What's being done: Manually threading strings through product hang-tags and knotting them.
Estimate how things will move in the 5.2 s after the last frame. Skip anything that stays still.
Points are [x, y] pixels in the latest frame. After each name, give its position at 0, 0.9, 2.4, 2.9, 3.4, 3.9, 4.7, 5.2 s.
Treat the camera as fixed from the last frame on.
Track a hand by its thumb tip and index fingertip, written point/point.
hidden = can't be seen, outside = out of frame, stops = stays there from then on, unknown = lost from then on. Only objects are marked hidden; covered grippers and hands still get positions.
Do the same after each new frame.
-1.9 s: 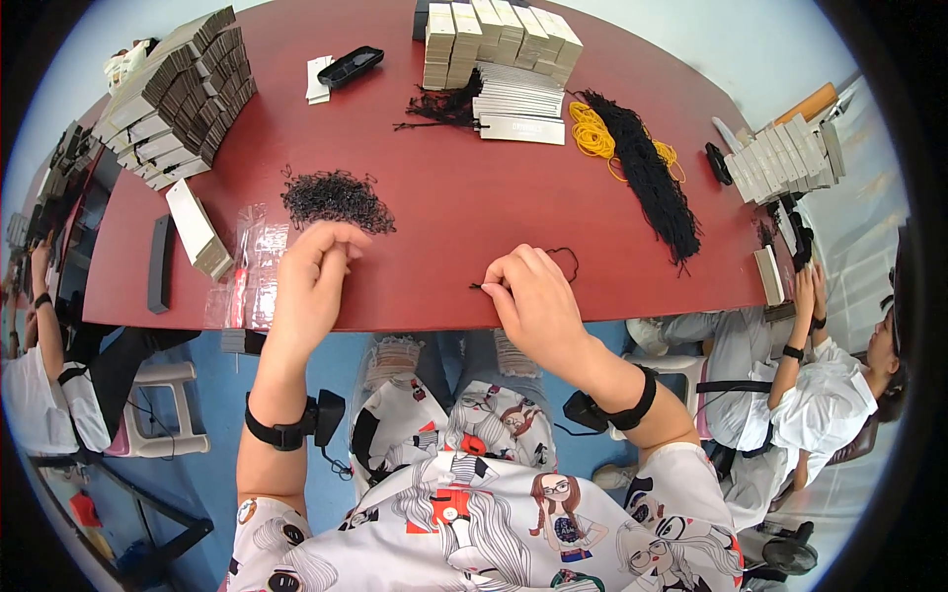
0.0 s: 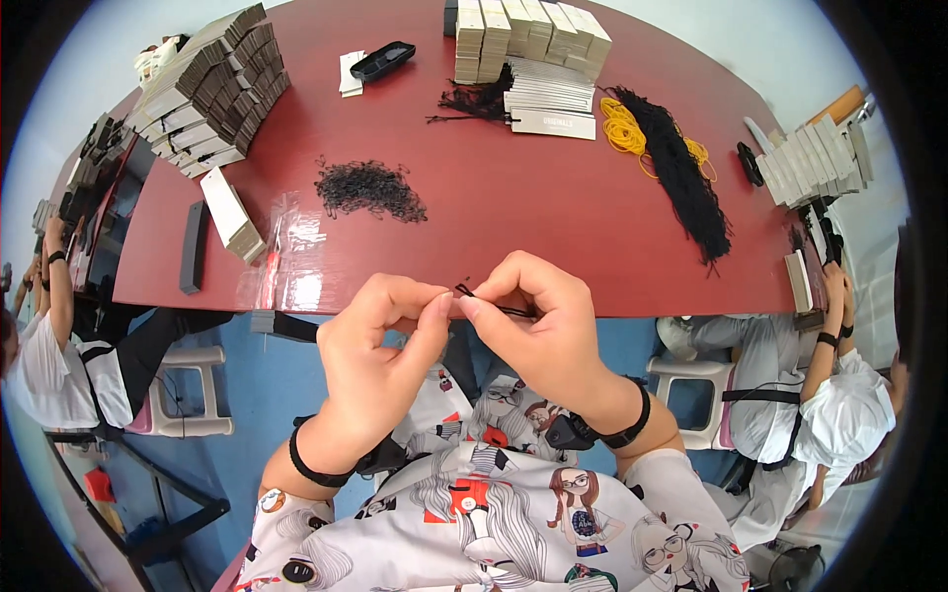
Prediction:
black string: [489, 303] [471, 313] [451, 316] [447, 326] [428, 319] [448, 306] [439, 322] [234, 390]
left hand: [440, 304]/[436, 296] [444, 322]/[444, 303] [443, 315]/[440, 306] [433, 326]/[431, 325] [439, 322]/[436, 311] [437, 309]/[436, 299] [409, 335]/[410, 315] [231, 418]/[238, 410]
right hand: [476, 309]/[485, 308] [476, 324]/[474, 315] [468, 328]/[476, 318] [482, 335]/[470, 314] [468, 319]/[477, 310] [470, 314]/[480, 300] [474, 309]/[467, 317] [272, 235]/[295, 219]

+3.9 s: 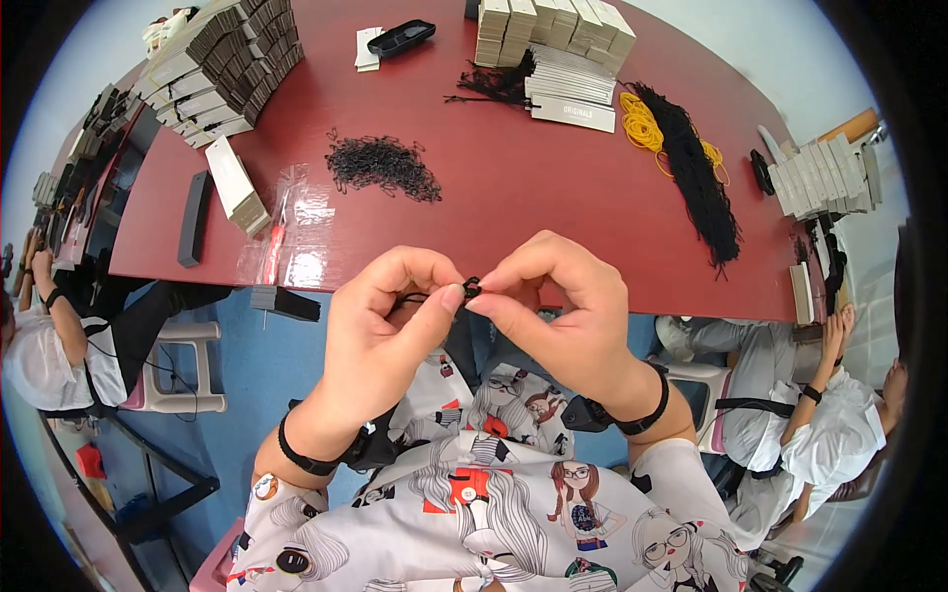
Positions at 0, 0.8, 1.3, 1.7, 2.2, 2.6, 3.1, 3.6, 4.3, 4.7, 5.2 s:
black string: [465, 290] [454, 307] [233, 369] [220, 385] [242, 369] [261, 362] [276, 321] [283, 319] [280, 343] [288, 342] [412, 287]
beige hang-tag: [230, 173] [230, 173] [230, 173] [214, 150] [318, 333] [307, 322] [311, 317] [314, 319] [290, 362] [304, 360] [396, 317]
left hand: [453, 292]/[452, 282] [421, 318]/[425, 297] [227, 400]/[235, 391] [198, 397]/[203, 386] [247, 377]/[242, 361] [261, 365]/[258, 365] [278, 322]/[272, 312] [284, 324]/[283, 318] [270, 360]/[279, 351] [266, 361]/[276, 349] [358, 324]/[356, 297]
right hand: [487, 300]/[499, 286] [494, 295]/[484, 302] [280, 207]/[304, 192] [225, 172]/[258, 155] [346, 343]/[350, 328] [338, 337]/[341, 325] [340, 330]/[341, 315] [338, 334]/[335, 310] [324, 366]/[324, 358] [314, 355]/[314, 335] [457, 265]/[444, 287]

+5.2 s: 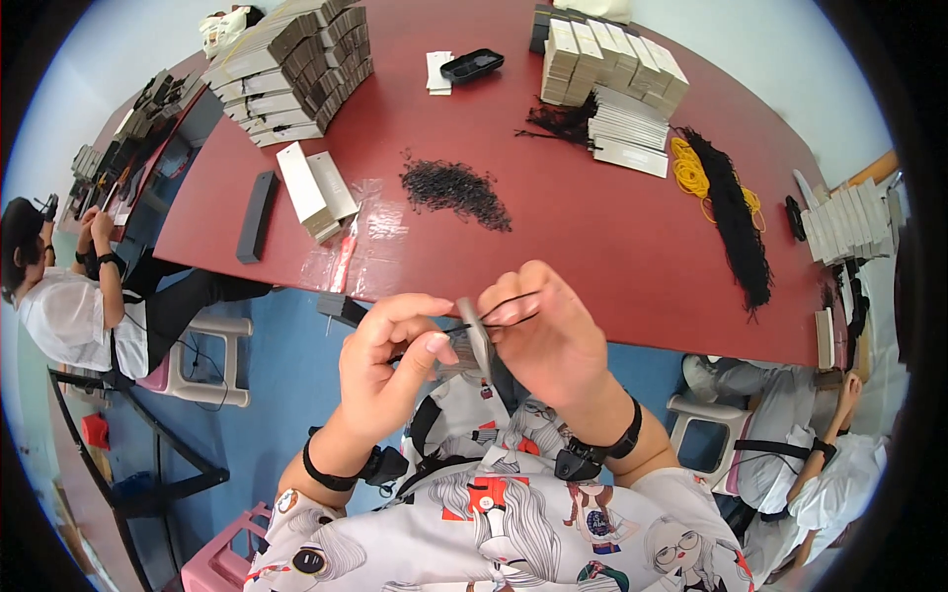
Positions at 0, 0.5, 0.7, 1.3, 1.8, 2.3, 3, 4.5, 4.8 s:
black string: [496, 311] [528, 318] [538, 324] [602, 250] [506, 268] [572, 271] [574, 148] stops
beige hang-tag: [477, 337] [510, 344] [508, 360] [507, 371] [539, 338] [603, 299] [623, 160] [639, 160] [639, 160]
black string: hidden hidden hidden hidden hidden hidden hidden [654, 232] [618, 277]
left hand: [435, 340]/[435, 315] [474, 333]/[481, 277] [489, 348]/[488, 275] [522, 350]/[534, 309] [525, 319]/[531, 270] [533, 268]/[546, 267] [465, 226]/[466, 213] [441, 233]/[444, 227] [435, 230]/[435, 220]
right hand: [541, 296]/[527, 314] [544, 336]/[532, 297] [530, 343]/[522, 293] [646, 190]/[658, 181] [557, 343]/[556, 314] [625, 311]/[625, 313] [664, 169]/[676, 160] [707, 179]/[705, 196] [652, 265]/[663, 249]

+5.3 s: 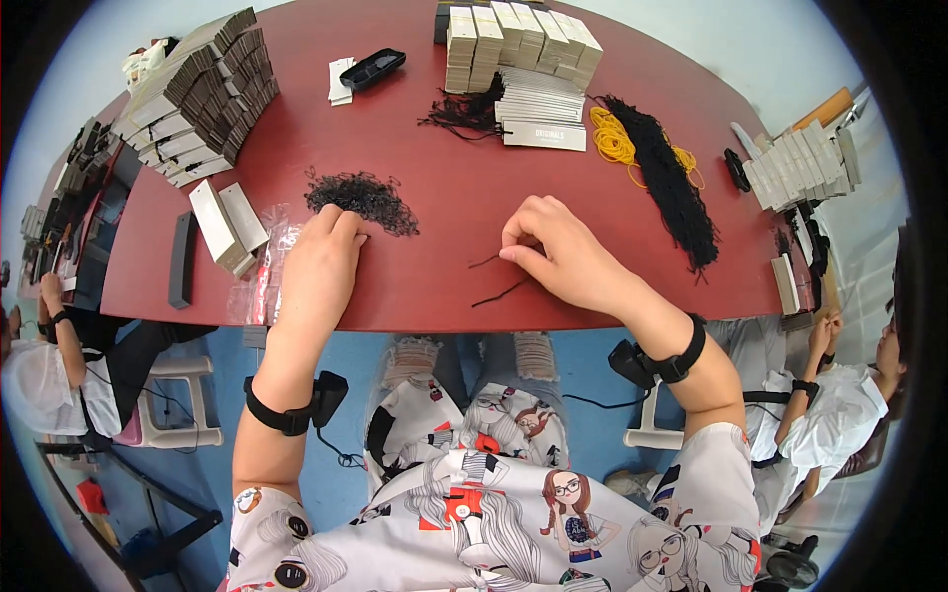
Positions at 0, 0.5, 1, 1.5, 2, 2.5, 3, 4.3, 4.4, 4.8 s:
black string: [504, 278] [496, 293] [465, 293] [458, 311] [461, 302] [462, 306] [439, 303] [431, 331] [430, 335] [421, 323]
left hand: [357, 237]/[356, 230] [354, 252]/[364, 239] [453, 316]/[448, 280] [438, 316]/[442, 305] [411, 283]/[416, 272] [415, 296]/[420, 283] [411, 300]/[410, 283] [415, 331]/[418, 307] [419, 333]/[426, 309] [412, 316]/[414, 313]
right hand: [513, 256]/[520, 250] [513, 291]/[519, 281] [487, 301]/[496, 289] [460, 324]/[471, 308] [463, 301]/[463, 297] [458, 283]/[460, 279] [442, 299]/[448, 305] [447, 334]/[445, 325] [443, 340]/[442, 330] [449, 323]/[449, 311]

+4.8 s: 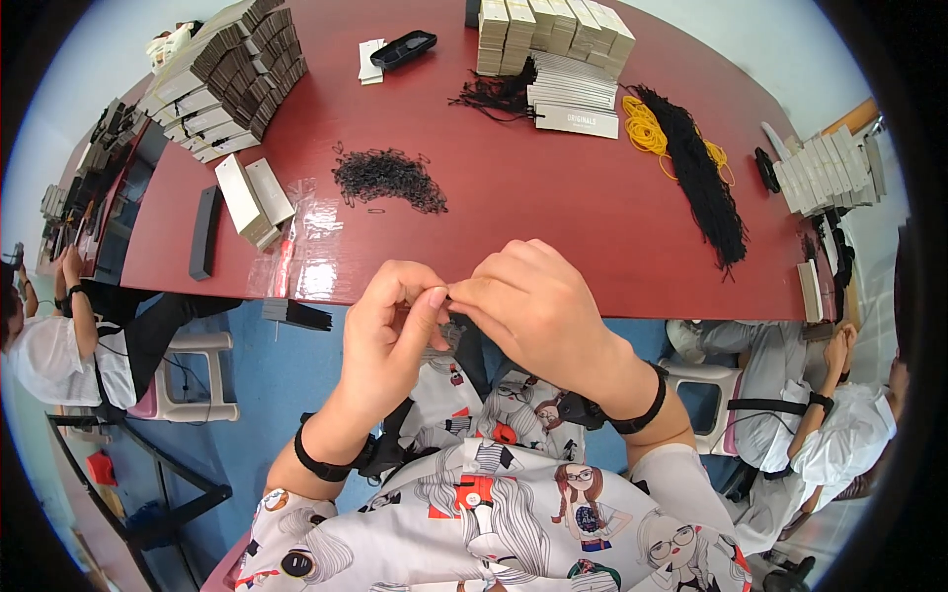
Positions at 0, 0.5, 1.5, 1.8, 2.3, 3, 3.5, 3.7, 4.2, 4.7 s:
black string: [446, 300] [444, 277] [473, 312] [477, 341] [473, 324] [450, 310] [453, 306] [453, 309] [439, 325] [278, 380]
left hand: [437, 293]/[439, 290] [434, 292]/[433, 288] [447, 315]/[440, 315] [468, 349]/[460, 347] [464, 326]/[461, 321] [440, 316]/[438, 306] [437, 311]/[436, 310] [439, 317]/[436, 311] [425, 330]/[417, 313] [246, 423]/[252, 416]
right hand: [474, 302]/[475, 289] [463, 281]/[444, 287] [500, 308]/[502, 297] [509, 345]/[498, 323] [483, 329]/[485, 320] [472, 310]/[478, 300] [464, 320]/[474, 307] [463, 322]/[473, 310] [470, 322]/[477, 309] [348, 310]/[361, 297]

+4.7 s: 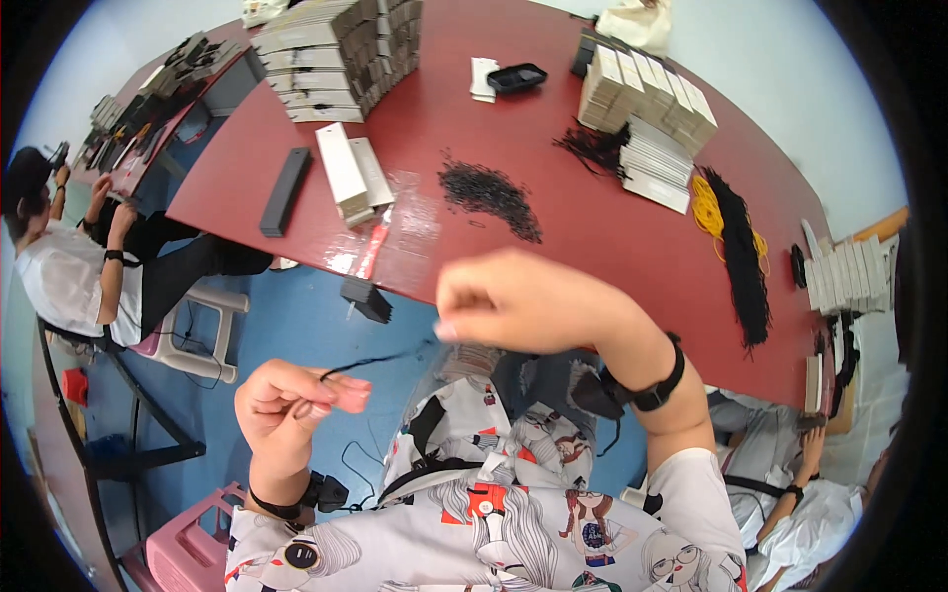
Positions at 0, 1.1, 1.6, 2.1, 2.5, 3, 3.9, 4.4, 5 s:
black string: [367, 361] [331, 347] [354, 318] [354, 313] [355, 314] [350, 319] [350, 338] [464, 348] [525, 319]
beige hang-tag: [341, 161] [385, 331] [390, 323] [386, 322] [385, 322] [375, 333] [372, 364] [463, 367] [534, 322]
left hand: [320, 398]/[325, 392] [335, 357]/[340, 352] [351, 327]/[350, 323] [354, 321]/[354, 307] [348, 320]/[350, 313] [347, 324]/[348, 323] [339, 351]/[347, 341] [445, 368]/[449, 356] [481, 330]/[484, 312]
right hand: [450, 309]/[461, 301] [409, 348]/[416, 339] [411, 341]/[419, 332] [402, 343]/[407, 317] [401, 342]/[405, 320] [393, 356]/[407, 343] [388, 381]/[384, 358] [475, 348]/[473, 328] [580, 317]/[591, 313]

